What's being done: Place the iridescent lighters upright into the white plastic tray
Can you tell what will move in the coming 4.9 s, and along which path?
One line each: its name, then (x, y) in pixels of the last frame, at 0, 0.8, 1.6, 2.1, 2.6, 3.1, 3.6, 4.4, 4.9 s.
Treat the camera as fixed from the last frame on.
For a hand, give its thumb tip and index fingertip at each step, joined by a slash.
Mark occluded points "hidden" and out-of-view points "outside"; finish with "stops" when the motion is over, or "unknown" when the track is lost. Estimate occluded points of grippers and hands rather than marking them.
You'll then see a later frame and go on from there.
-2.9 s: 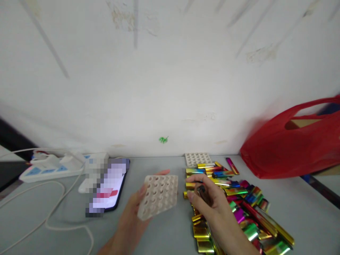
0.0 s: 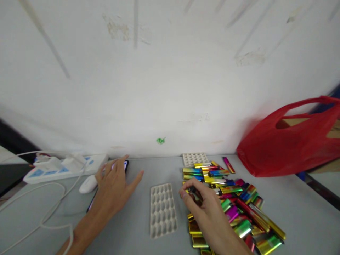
white plastic tray: (163, 210) (163, 210) (163, 210) (169, 221) stops
orange-gold lighter: (193, 194) (192, 195) (194, 193) (199, 186) (200, 184) (198, 184) (201, 188) stops
left hand: (139, 169)/(128, 157) (167, 186)/(165, 169) (166, 194)/(165, 184) (173, 206)/(173, 193) (176, 217)/(173, 191) (176, 219)/(176, 192) (175, 215)/(175, 190) stops
right hand: (181, 190)/(182, 199) (180, 192)/(180, 199) (182, 189)/(182, 198) (194, 177)/(188, 178) (201, 171)/(191, 190) (199, 173)/(194, 192) (203, 176)/(209, 202) (203, 178)/(207, 204) (204, 179)/(207, 203)

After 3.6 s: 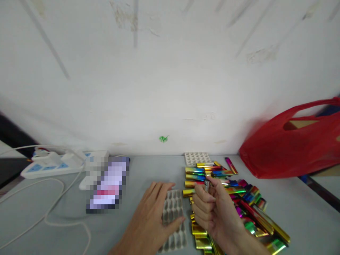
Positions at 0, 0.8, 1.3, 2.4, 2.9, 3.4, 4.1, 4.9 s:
white plastic tray: (172, 220) (172, 220) (172, 220) (172, 220) (172, 220) (174, 223) (173, 227) (174, 222)
orange-gold lighter: (206, 188) (205, 190) (204, 190) (207, 191) (201, 187) (192, 198) (171, 197) (171, 198)
left hand: (176, 215)/(177, 189) (175, 213)/(177, 189) (175, 214)/(177, 189) (175, 213)/(178, 190) (169, 200)/(171, 186) (170, 210)/(171, 197) (172, 208)/(170, 193) (171, 201)/(171, 198)
right hand: (209, 176)/(214, 202) (208, 178)/(211, 205) (210, 179)/(212, 204) (212, 182)/(212, 207) (206, 176)/(193, 184) (192, 185)/(186, 184) (176, 204)/(171, 194) (175, 203)/(171, 194)

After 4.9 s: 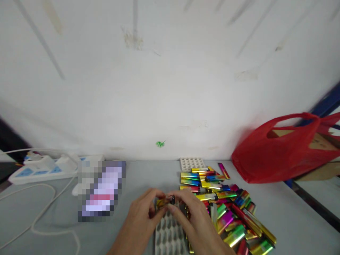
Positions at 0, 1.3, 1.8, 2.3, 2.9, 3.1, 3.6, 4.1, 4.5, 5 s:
orange-gold lighter: (166, 201) (193, 196) (194, 196) (187, 200) (167, 203) (168, 204) (164, 205) (159, 202) stops
left hand: (166, 205)/(166, 202) (164, 206)/(164, 197) (165, 213)/(162, 190) (167, 244)/(163, 209) (168, 231)/(168, 190) (170, 237)/(168, 190) (171, 217)/(172, 199) (168, 209)/(166, 189) (168, 212)/(162, 202) (166, 211)/(162, 206)
right hand: (170, 205)/(166, 197) (195, 185)/(199, 213) (197, 184)/(198, 210) (189, 186)/(180, 191) (171, 208)/(166, 198) (169, 211)/(165, 201) (164, 211)/(161, 202) (173, 206)/(166, 195) (209, 190)/(200, 183) (202, 180)/(198, 178)

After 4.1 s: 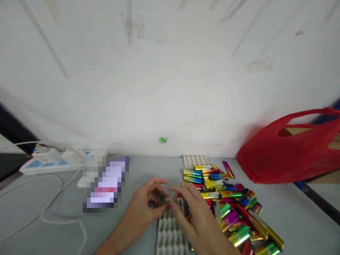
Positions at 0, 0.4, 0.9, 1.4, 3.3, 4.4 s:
gold lighter: hidden (209, 183) (207, 181) (199, 176) hidden (169, 200)
left hand: (170, 206)/(168, 187) (170, 210)/(165, 199) (168, 209)/(164, 203) (169, 206)/(166, 201) (167, 211)/(168, 202) (171, 208)/(169, 206)
right hand: (176, 204)/(168, 193) (213, 190)/(203, 181) (206, 179)/(202, 177) (205, 175)/(197, 176) unknown

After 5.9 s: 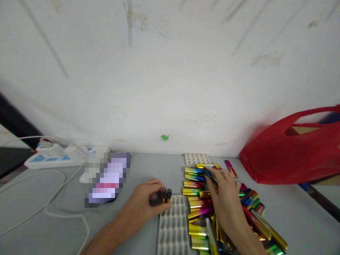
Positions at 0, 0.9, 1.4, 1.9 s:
blue-gold lighter: (211, 177) (204, 195) (204, 193) (201, 193)
right hand: (209, 177)/(205, 171) (202, 185)/(208, 209) (206, 181)/(208, 206) (208, 178)/(195, 193)

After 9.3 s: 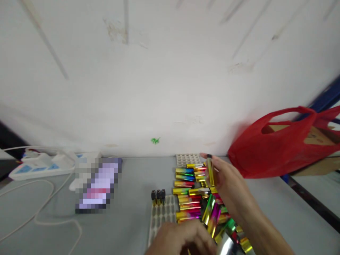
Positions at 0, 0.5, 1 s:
gold lighter with silver cap: (211, 171) (186, 177) (197, 179)
gold lighter with silver cap: (159, 200) (134, 178) hidden
right hand: (212, 158)/(204, 155) (185, 166)/(181, 182) (195, 172)/(201, 193)

